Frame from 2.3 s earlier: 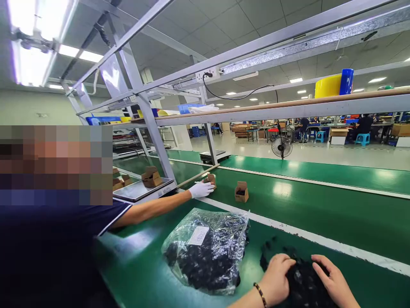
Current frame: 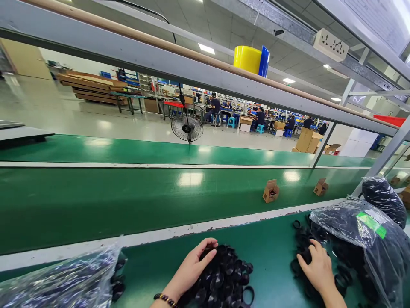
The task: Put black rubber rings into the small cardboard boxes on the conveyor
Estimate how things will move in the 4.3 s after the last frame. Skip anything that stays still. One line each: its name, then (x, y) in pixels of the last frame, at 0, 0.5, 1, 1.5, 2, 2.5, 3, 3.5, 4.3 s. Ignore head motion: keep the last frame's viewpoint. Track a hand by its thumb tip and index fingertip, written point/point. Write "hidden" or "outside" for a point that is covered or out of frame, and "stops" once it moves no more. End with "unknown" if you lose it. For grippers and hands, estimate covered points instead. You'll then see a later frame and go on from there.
left hand: (216, 250)/(220, 244) (218, 265)/(223, 265) (216, 248)/(220, 244) (230, 255)/(234, 257) (211, 236)/(215, 241) (204, 204)/(210, 201) (225, 258)/(227, 253) (215, 262)/(219, 264) (215, 257)/(215, 259)
right hand: (302, 255)/(308, 253) (301, 254)/(295, 240) (232, 252)/(229, 257) (290, 238)/(286, 240) (231, 201)/(226, 205) (227, 209)/(220, 207) (236, 210)/(235, 215) (293, 221)/(294, 223) (254, 202)/(252, 204)

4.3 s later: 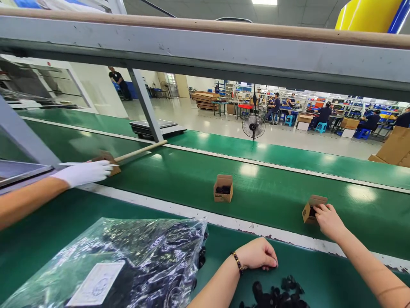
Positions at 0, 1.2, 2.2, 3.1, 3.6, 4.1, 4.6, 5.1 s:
left hand: (276, 268)/(276, 269) (278, 197)/(282, 200) (252, 227)/(256, 212) (239, 203)/(234, 192) (291, 288)/(293, 283) (277, 244)/(278, 247) (276, 246)/(277, 252) (273, 246)/(276, 248)
right hand: (320, 217)/(316, 218) (283, 213)/(279, 207) (275, 216)/(266, 202) (288, 226)/(282, 222) (297, 221)/(290, 218) (323, 257)/(325, 268) (370, 300)/outside (349, 222)/(342, 224)

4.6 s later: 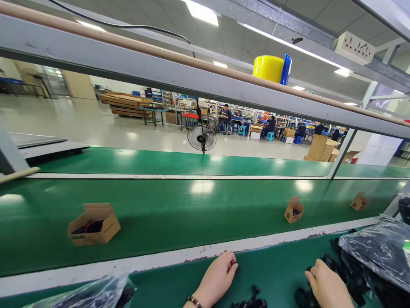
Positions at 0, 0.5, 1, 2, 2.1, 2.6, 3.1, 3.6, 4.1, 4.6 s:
small open cardboard box: (294, 210) (294, 210) (294, 210) (249, 208) (244, 209) (227, 216) (227, 216) (208, 221) (180, 227) (168, 225)
black rubber ring: hidden (284, 211) (272, 213) hidden hidden hidden hidden hidden hidden hidden
right hand: (310, 272)/(313, 287) (292, 214)/(289, 218) (278, 222)/(272, 215) (248, 222)/(248, 218) (247, 221)/(246, 218) (256, 236)/(249, 235) (251, 239)/(245, 238) (250, 240)/(245, 240) (248, 243)/(245, 242) (248, 242)/(244, 244)

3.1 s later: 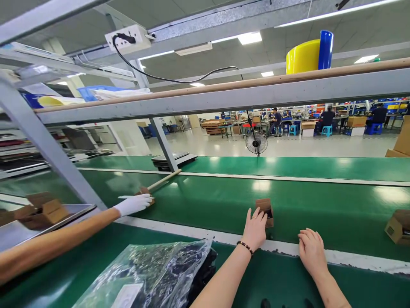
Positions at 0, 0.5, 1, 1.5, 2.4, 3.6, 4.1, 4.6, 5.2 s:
small open cardboard box: (265, 213) (252, 215) (236, 214) (227, 212) (160, 202) stops
left hand: (262, 224)/(268, 214) (249, 223)/(252, 221) (233, 211)/(235, 211) (230, 216)/(233, 214) (296, 282)/(304, 282) (280, 210)/(285, 206) (283, 306)/(287, 306) (281, 288)/(286, 292) (275, 265)/(280, 271)

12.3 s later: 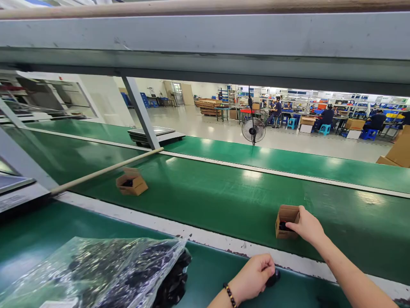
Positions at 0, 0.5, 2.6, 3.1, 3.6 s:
black plastic cap: (273, 277) (276, 281) (279, 264) (277, 263) (275, 270)
left hand: (274, 271)/(272, 275) (279, 273)/(277, 279) (287, 262)/(276, 264) (286, 261)/(276, 263) (282, 262)/(273, 266)

